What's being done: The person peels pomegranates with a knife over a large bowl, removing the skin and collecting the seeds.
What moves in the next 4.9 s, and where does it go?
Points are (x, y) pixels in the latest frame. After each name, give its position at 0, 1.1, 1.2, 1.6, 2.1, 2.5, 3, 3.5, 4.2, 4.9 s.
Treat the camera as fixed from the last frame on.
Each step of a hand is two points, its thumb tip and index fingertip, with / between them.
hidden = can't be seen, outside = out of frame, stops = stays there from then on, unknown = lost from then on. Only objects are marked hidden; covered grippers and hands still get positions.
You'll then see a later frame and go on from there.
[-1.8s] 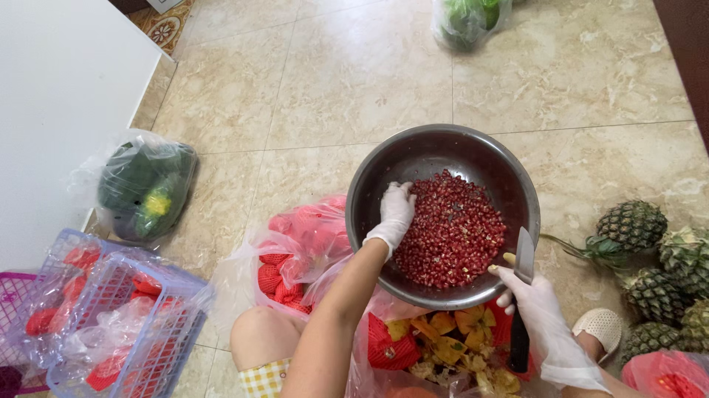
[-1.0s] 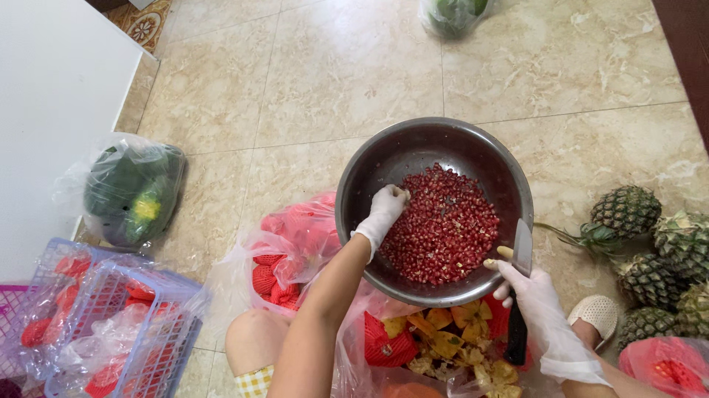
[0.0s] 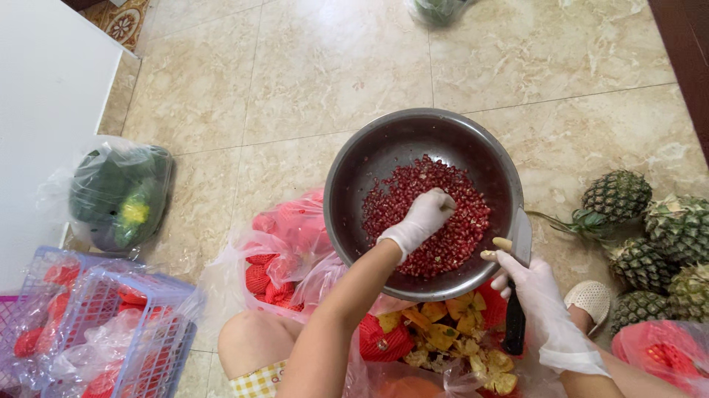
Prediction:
black-handled knife: (517, 281) (518, 284) (519, 282) (515, 273) (475, 258) (454, 263) (482, 258) (521, 279) (548, 292) hidden
yellow pomegranate: hidden hidden hidden hidden hidden hidden hidden hidden (301, 260) (459, 299)
red foam net sleeve: hidden hidden hidden hidden (284, 245) (313, 260) (324, 284) (451, 342) (458, 366) (458, 366)
red foam net sleeve: hidden hidden hidden hidden hidden hidden hidden hidden (290, 262) (456, 313)
left hand: (451, 211)/(451, 207) (415, 196)/(413, 197) (414, 191)/(414, 192) (437, 330)/(450, 301) (273, 228)/(274, 228) (311, 266)/(298, 251) (282, 273)/(289, 269) (293, 295)/(299, 299) (308, 271)/(303, 251) (417, 260)/(470, 272)
right hand: (501, 253)/(494, 245) (500, 256)/(493, 247) (500, 255)/(495, 246) (502, 244)/(496, 237) (459, 250)/(455, 244) (440, 261)/(436, 259) (464, 262)/(462, 260) (490, 285)/(485, 276) (525, 299)/(514, 283) (482, 309)/(488, 286)

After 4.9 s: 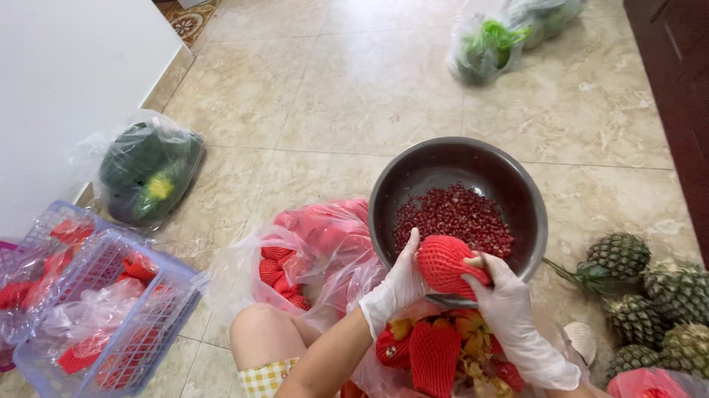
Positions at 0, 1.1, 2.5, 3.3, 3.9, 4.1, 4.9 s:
red foam net sleeve: (445, 264) (516, 375) stops
yellow pomegranate rind cap: hidden (468, 249) (453, 257) (459, 246) (464, 248) (458, 248) (453, 244)
left hand: (413, 229)/(456, 245) (459, 269)/(447, 230) (431, 237)/(451, 261) (442, 246)/(457, 246) (450, 254)/(452, 234) (436, 241)/(457, 249) (434, 233)/(461, 251)
right hand: (464, 272)/(471, 253) (478, 278)/(475, 257) (471, 287)/(463, 261) (482, 280)/(472, 255) stops

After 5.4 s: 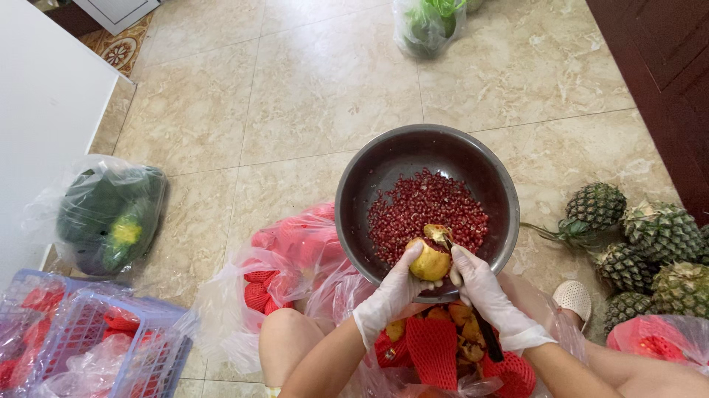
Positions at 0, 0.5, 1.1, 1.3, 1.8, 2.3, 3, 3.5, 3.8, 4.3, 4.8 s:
black-handled knife: (472, 296) (502, 312) (494, 305) (488, 303) (470, 281) (472, 296) (474, 283) (476, 300) (473, 290) (479, 312) (470, 286)
yellow pomegranate: (429, 258) (400, 239) (432, 249) (427, 253) (419, 262) (415, 240) (423, 243) (421, 243) (428, 247) (422, 239) (421, 246)
yellow pomegranate rind cap: (436, 233) (439, 265) (470, 363) stops
left hand: (417, 243)/(436, 253) (397, 228)/(395, 216) (431, 245)/(430, 227) (438, 250)/(430, 229) (404, 236)/(424, 241) (423, 241)/(408, 219) (404, 225)/(418, 225) (430, 244)/(418, 225) (415, 233)/(428, 231) (423, 239)/(410, 218) (407, 228)/(429, 235)
right hand: (454, 252)/(448, 263) (469, 268)/(477, 302) (459, 271)/(453, 251) (456, 277)/(450, 250) (455, 276)/(443, 254) (440, 262)/(438, 244) (453, 266)/(449, 245) (445, 270)/(443, 247) (448, 272)/(444, 250) (442, 268)/(436, 245) (444, 277)/(447, 242)

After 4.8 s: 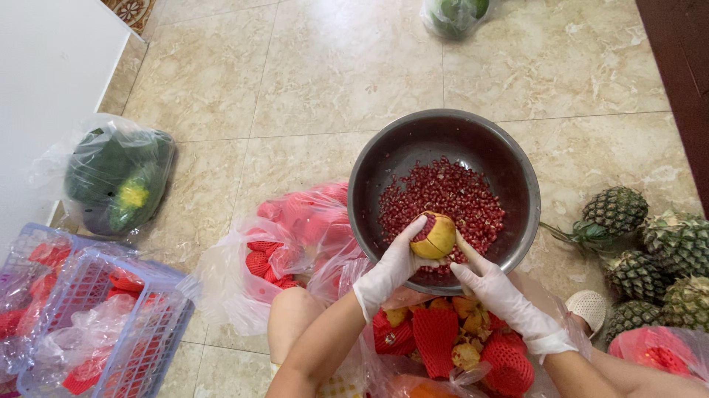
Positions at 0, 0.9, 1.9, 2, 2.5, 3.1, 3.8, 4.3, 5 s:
black-handled knife: (479, 282) (477, 305) (470, 280) (476, 280) (486, 291) (485, 286) (472, 266) (510, 233) (484, 246)
yellow pomegranate: (432, 237) (433, 233) (448, 231) (459, 232) (448, 237) (449, 233) (442, 236) (433, 216) (443, 219)
left hand: (421, 217)/(442, 227) (439, 231)/(429, 213) (459, 232)/(436, 214) (468, 239)/(446, 212) (432, 206)/(445, 212) (424, 214)/(438, 220) (444, 231)/(436, 231) (421, 228)/(417, 223) (432, 218)/(445, 215)
right hand: (453, 270)/(459, 236) (451, 261)/(444, 240) (476, 216)/(460, 236) (479, 214)/(460, 235) (453, 240)/(454, 230) (442, 252)/(474, 212) (449, 276)/(461, 222) (509, 231)/(504, 218) (479, 270)/(482, 247)

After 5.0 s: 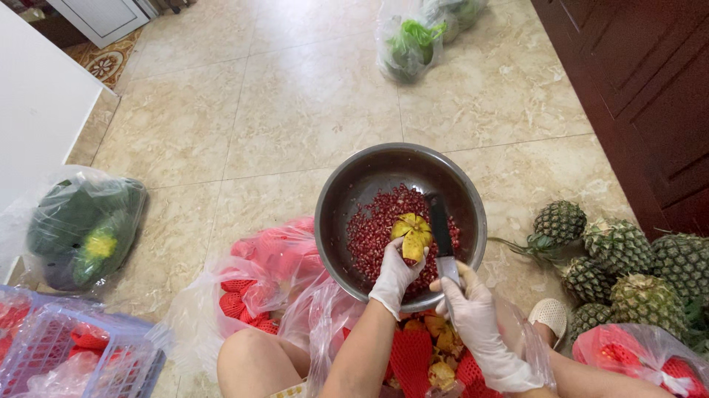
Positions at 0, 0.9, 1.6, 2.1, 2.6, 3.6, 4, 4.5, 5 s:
black-handled knife: (446, 256) (429, 275) (437, 257) (422, 273) (426, 278) (442, 249) (430, 268) (440, 249) (440, 250)
yellow pomegranate: (412, 235) (419, 232) (425, 229) (422, 230) (422, 235) (418, 230) (415, 238) stops
left hand: (402, 235)/(413, 232) (408, 235)/(418, 231) (435, 254)/(413, 232) (427, 256)/(422, 242) (423, 268)/(409, 251) (404, 246)/(414, 240) (411, 237)/(418, 240) (396, 239)/(409, 234) (393, 233)/(411, 229)
right hand: (444, 279)/(446, 257) (437, 280)/(429, 283) (436, 276)/(428, 278) (424, 280)/(416, 284) (428, 289)/(419, 296) (437, 280)/(431, 281) (436, 279)/(430, 283) (446, 271)/(439, 274) (442, 278)/(435, 280)

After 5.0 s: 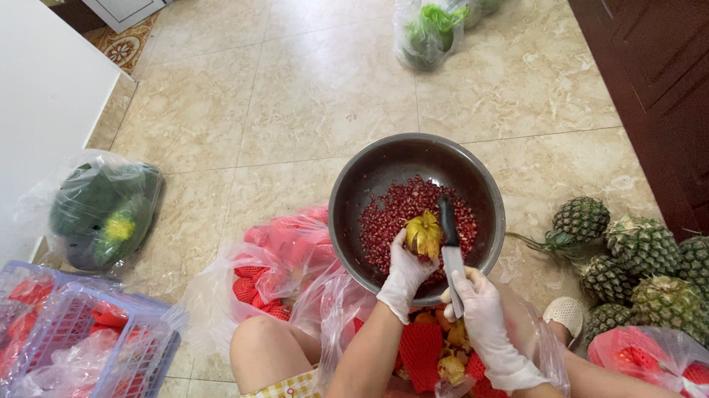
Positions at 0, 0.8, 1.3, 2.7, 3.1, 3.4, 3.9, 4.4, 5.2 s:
black-handled knife: (452, 252) (433, 272) (434, 277) (439, 272) (438, 265) (465, 245) (444, 263) (430, 274) (431, 274)
left hand: (403, 232)/(422, 229) (406, 236)/(417, 233) (411, 236)/(420, 232) (417, 241)/(424, 239) (410, 234)/(422, 240) (416, 234)/(420, 235) (413, 244)/(421, 236) (410, 229)/(422, 226) (412, 235)/(423, 229)
right hand: (453, 280)/(445, 282) (440, 287)/(434, 285) (441, 291)/(434, 294) (446, 287)/(437, 290) (451, 280)/(442, 280) (457, 274)/(448, 273) (448, 283)/(439, 289) (439, 287)/(432, 294) (443, 287)/(436, 285)

